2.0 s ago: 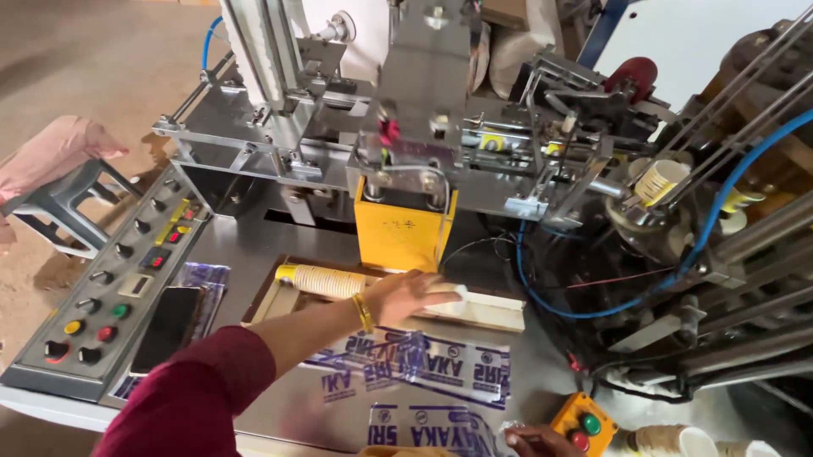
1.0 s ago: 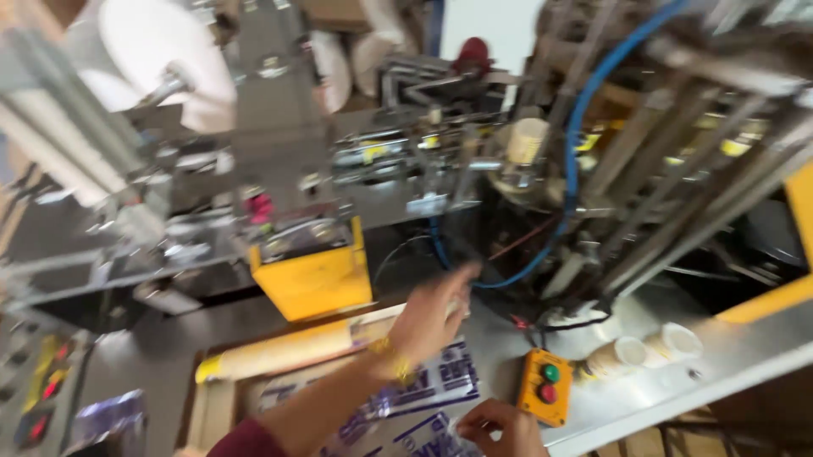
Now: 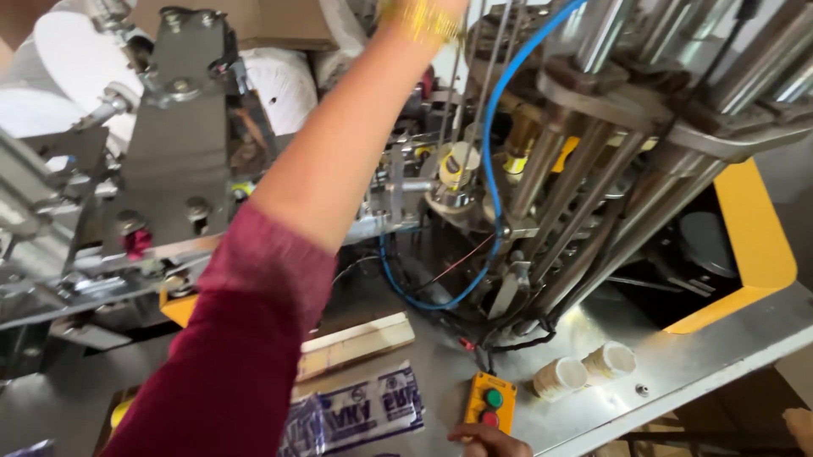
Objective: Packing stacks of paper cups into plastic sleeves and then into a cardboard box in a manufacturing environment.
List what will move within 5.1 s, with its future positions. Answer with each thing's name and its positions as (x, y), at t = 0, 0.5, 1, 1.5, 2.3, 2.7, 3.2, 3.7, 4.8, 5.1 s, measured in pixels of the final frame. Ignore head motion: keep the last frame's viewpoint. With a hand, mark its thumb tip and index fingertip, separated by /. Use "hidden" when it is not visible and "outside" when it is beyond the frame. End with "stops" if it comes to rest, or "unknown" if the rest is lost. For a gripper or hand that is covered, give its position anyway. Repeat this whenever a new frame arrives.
long stack of yellow paper cups: (124, 411) (124, 411) (175, 371) (170, 347) (187, 371) (194, 384) (224, 402) (179, 440) outside outside
clear plastic sleeve with blue print: outside outside (335, 445) (320, 428) (321, 444) (306, 436) (290, 422) hidden (373, 450) outside
short stack of yellow paper cups: (397, 272) (339, 403) (301, 353) (300, 349) (308, 385) stops
left hand: (495, 22)/outside (343, 420)/(332, 341) (231, 403)/(231, 384) (298, 363)/(289, 333) (236, 401)/(225, 369) (137, 430)/(149, 389) (179, 438)/(179, 401) (246, 395)/(256, 357) outside outside
right hand: (469, 439)/(462, 438) (369, 419)/(366, 402) (320, 358)/(329, 352) (313, 359)/(318, 360) (330, 386)/(327, 381) (314, 365)/(315, 361) (285, 388)/(283, 385) unknown

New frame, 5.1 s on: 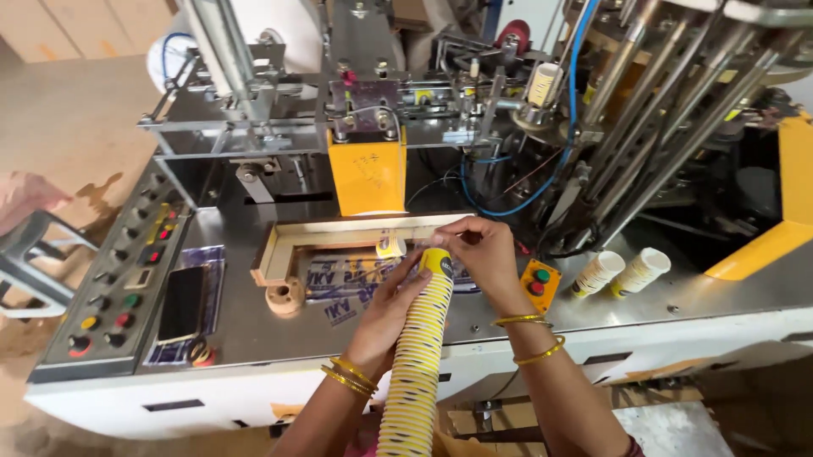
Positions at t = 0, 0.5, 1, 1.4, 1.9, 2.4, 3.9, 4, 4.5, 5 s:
long stack of yellow paper cups: (418, 355) (400, 333) (381, 319) (371, 358) hidden hidden hidden hidden hidden hidden
clear plastic sleeve with blue print: (432, 248) (378, 230) (379, 247) (366, 340) (421, 306) (543, 102) (416, 369) (418, 370) (408, 378) (392, 368)
left hand: (428, 275)/(429, 253) (390, 261)/(379, 243) (350, 294)/(350, 293) (347, 432)/(341, 428) (402, 280)/(403, 273) (464, 37)/(469, 48) (413, 355)/(416, 352) (412, 358)/(413, 352) (404, 377)/(403, 364) (384, 365)/(388, 357)
right hand: (437, 239)/(438, 236) (418, 242)/(418, 242) (410, 290)/(415, 297) (404, 430)/(431, 424) (436, 285)/(457, 295) (556, 88)/(567, 103) (422, 369)/(431, 360) (423, 372)/(431, 363) (418, 377)/(422, 367) (398, 378)/(408, 374)

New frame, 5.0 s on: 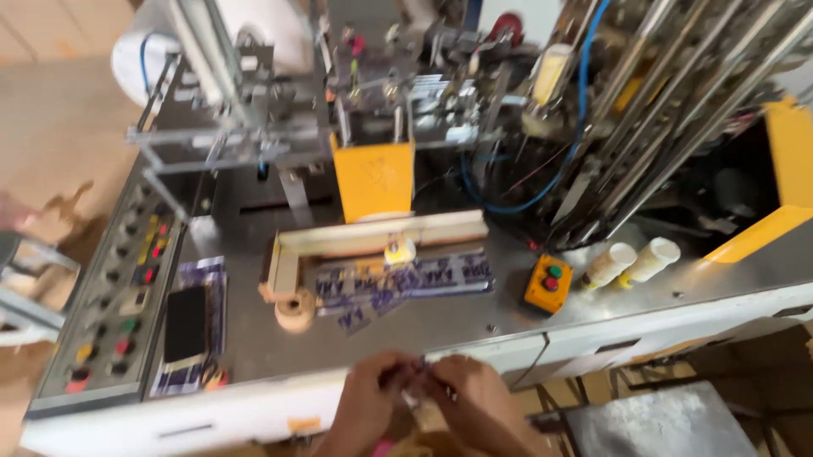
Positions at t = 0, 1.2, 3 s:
clear plastic sleeve with blue print: (417, 381) (387, 375) hidden
left hand: (408, 378)/(411, 369) (364, 446)/(349, 385) (320, 391)/(329, 381)
right hand: (425, 392)/(435, 386) (443, 336)/(447, 352) (392, 377)/(390, 392)

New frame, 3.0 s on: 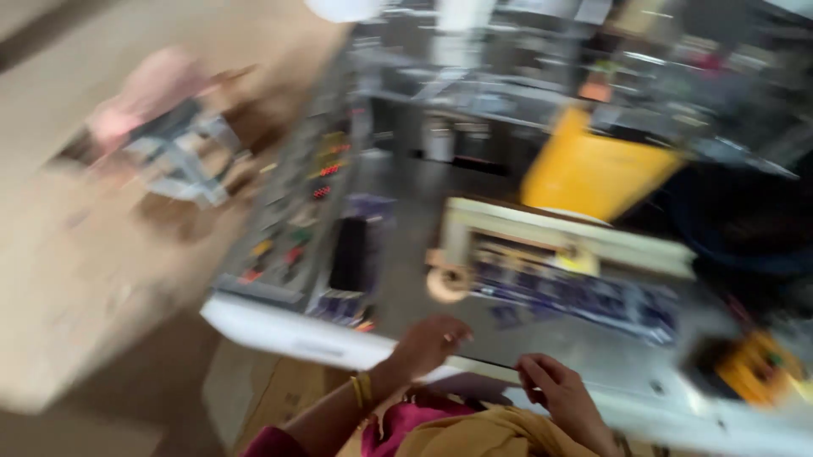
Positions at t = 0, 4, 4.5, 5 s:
clear plastic sleeve with blue print: hidden (552, 278) (581, 279) (577, 275)
left hand: (458, 342)/(468, 336) (493, 232)/(526, 217) unknown
right hand: (531, 360)/(519, 370) (557, 315)/(577, 284) (579, 314)/(596, 275) (590, 302)/(608, 279)

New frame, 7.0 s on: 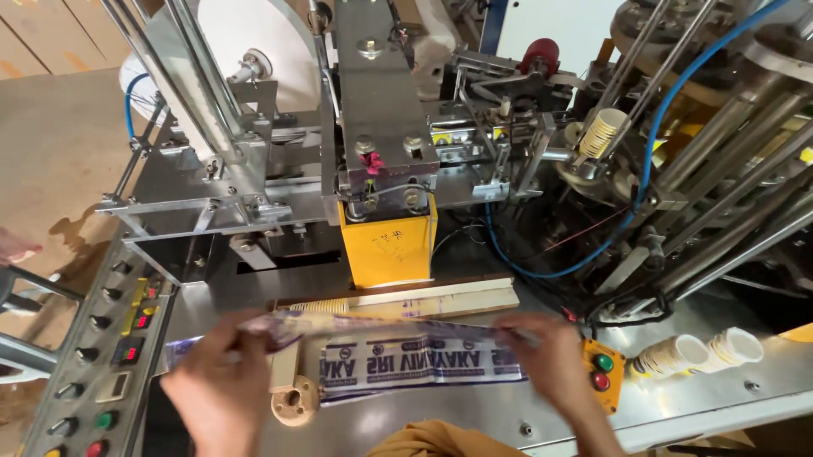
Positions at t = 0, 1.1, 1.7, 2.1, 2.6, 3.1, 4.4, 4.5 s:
clear plastic sleeve with blue print: (381, 330) (404, 365) (422, 414) (410, 428) (417, 426) (524, 380) (520, 427) (520, 427)
pile of printed plastic sleeves: (419, 362) (419, 362) (419, 362) (419, 362) (419, 362) (425, 368) (443, 369) (446, 381)
left hand: (260, 326)/(262, 311) (299, 357)/(293, 364) (418, 410)/(395, 424) (399, 403)/(399, 385) (402, 394)/(398, 387) (413, 405)/(411, 401) (396, 377)/(407, 354) (397, 386)/(409, 363)
right hand: (498, 339)/(496, 326) (503, 351)/(517, 335) (422, 403)/(424, 369) (423, 405)/(427, 393) (432, 410)/(429, 412) (584, 371)/(583, 363) (472, 398)/(475, 396) (485, 384)/(486, 387)

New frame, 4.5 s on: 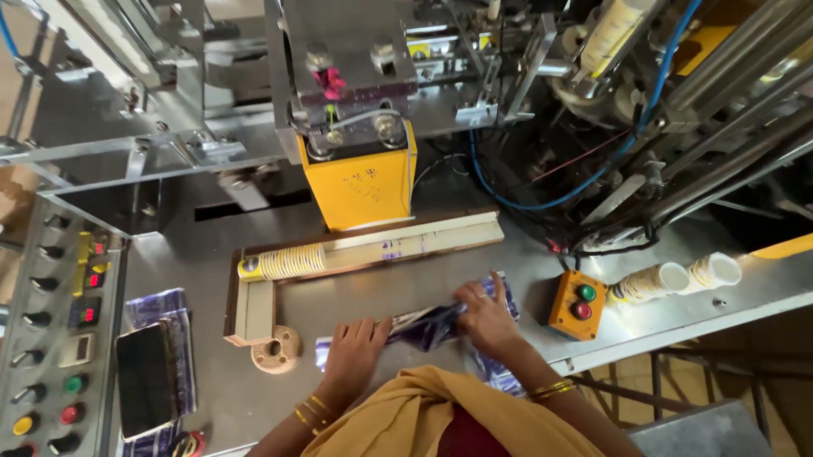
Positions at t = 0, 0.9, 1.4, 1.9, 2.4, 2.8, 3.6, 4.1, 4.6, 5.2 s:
clear plastic sleeve with blue print: (499, 373) (499, 373) (499, 373) (499, 373) (499, 373) (499, 373) (499, 373) (499, 373) (499, 373) (463, 368)
pile of printed plastic sleeves: (422, 326) (406, 325) (403, 336) (410, 324) (432, 303) stops
stack of yellow paper cups: (615, 33) (615, 33) (615, 33) (615, 33) (615, 33) (615, 33) (615, 33) outside (468, 138) (344, 260)
left hand: (375, 345)/(385, 320) (346, 332)/(339, 310) (390, 370)/(386, 330) (244, 321)/(233, 320) (253, 336)/(243, 331) (286, 339)/(253, 321) (566, 132)/(553, 63) outside outside (358, 274)/(382, 251)
right hand: (462, 328)/(463, 330) (484, 310)/(484, 311) (465, 340)/(468, 335) (387, 363)/(384, 360) (319, 403)/(318, 405) (341, 347)/(340, 347) unknown

